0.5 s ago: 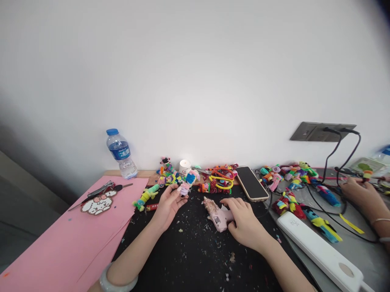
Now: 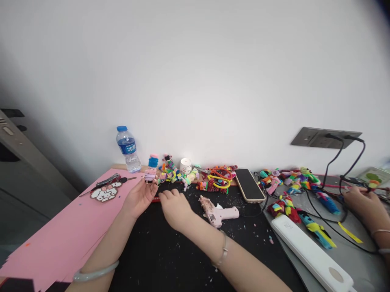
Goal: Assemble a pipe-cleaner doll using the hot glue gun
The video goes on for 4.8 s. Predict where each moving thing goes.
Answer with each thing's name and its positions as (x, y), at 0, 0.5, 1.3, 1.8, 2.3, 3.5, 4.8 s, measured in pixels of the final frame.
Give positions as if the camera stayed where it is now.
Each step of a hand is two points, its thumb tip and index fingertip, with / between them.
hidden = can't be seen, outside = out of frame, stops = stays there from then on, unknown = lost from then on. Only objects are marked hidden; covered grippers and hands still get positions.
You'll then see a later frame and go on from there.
pink and blue pipe-cleaner doll: (152, 169) (142, 167) (156, 172) (175, 185) (189, 210) (189, 197) (188, 195)
red lighter: (157, 200) (169, 222) (232, 204) (227, 198) (211, 214) (208, 211) (203, 214)
left hand: (146, 179)/(150, 173) (138, 179)/(145, 170) (149, 183)/(157, 174) (169, 192)/(173, 181) (183, 216)/(189, 196) (185, 200)/(188, 193) (192, 205)/(187, 193)
right hand: (166, 207)/(162, 201) (184, 225)/(177, 223) (238, 212)/(234, 209) (219, 200)/(216, 199) (202, 214)/(197, 199) (207, 201)/(205, 214) (203, 202)/(205, 219)

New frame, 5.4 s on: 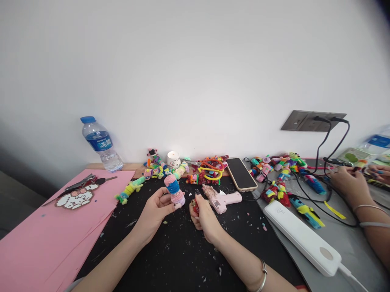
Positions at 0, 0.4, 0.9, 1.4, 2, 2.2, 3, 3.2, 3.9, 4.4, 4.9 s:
pink and blue pipe-cleaner doll: (175, 191) (178, 192) (178, 193) (177, 192) (177, 193) (177, 193) (179, 195) stops
left hand: (181, 203)/(177, 189) (181, 204)/(178, 192) (182, 205)/(179, 192) (180, 203)/(178, 193) (181, 204)/(179, 192) (181, 204)/(179, 192) (183, 207)/(179, 196) stops

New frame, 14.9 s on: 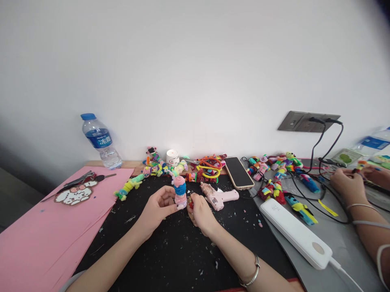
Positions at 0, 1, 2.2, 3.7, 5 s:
pink and blue pipe-cleaner doll: (180, 193) (182, 195) (181, 194) (178, 191) (178, 184)
left hand: (182, 205)/(178, 195) (183, 207)/(179, 196) (181, 205)/(177, 196) (180, 203)/(175, 194) (175, 195)/(177, 189)
right hand: (191, 196)/(189, 209) (194, 194)/(193, 209) (192, 194)/(191, 210) (191, 195)/(191, 211) (188, 201)/(188, 198)

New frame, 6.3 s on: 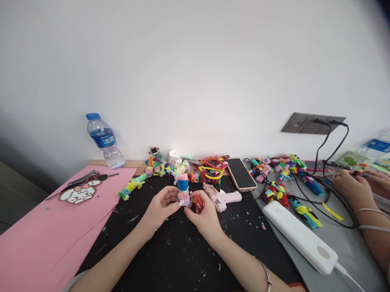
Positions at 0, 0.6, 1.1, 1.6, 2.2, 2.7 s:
pink and blue pipe-cleaner doll: (183, 191) (182, 191) (175, 184) (179, 187) (174, 176) (172, 171)
red lighter: (199, 203) (197, 203) (200, 200) (200, 202) (194, 193) (190, 190)
left hand: (182, 202)/(181, 193) (182, 202)/(180, 192) (176, 194)/(172, 185) (180, 198)/(177, 188) (177, 187)/(173, 179) (173, 179)/(173, 174)
right hand: (186, 207)/(189, 200) (185, 209)/(189, 199) (190, 200)/(192, 203) (200, 187)/(198, 209) (196, 181)/(194, 197) (192, 180)/(190, 195)

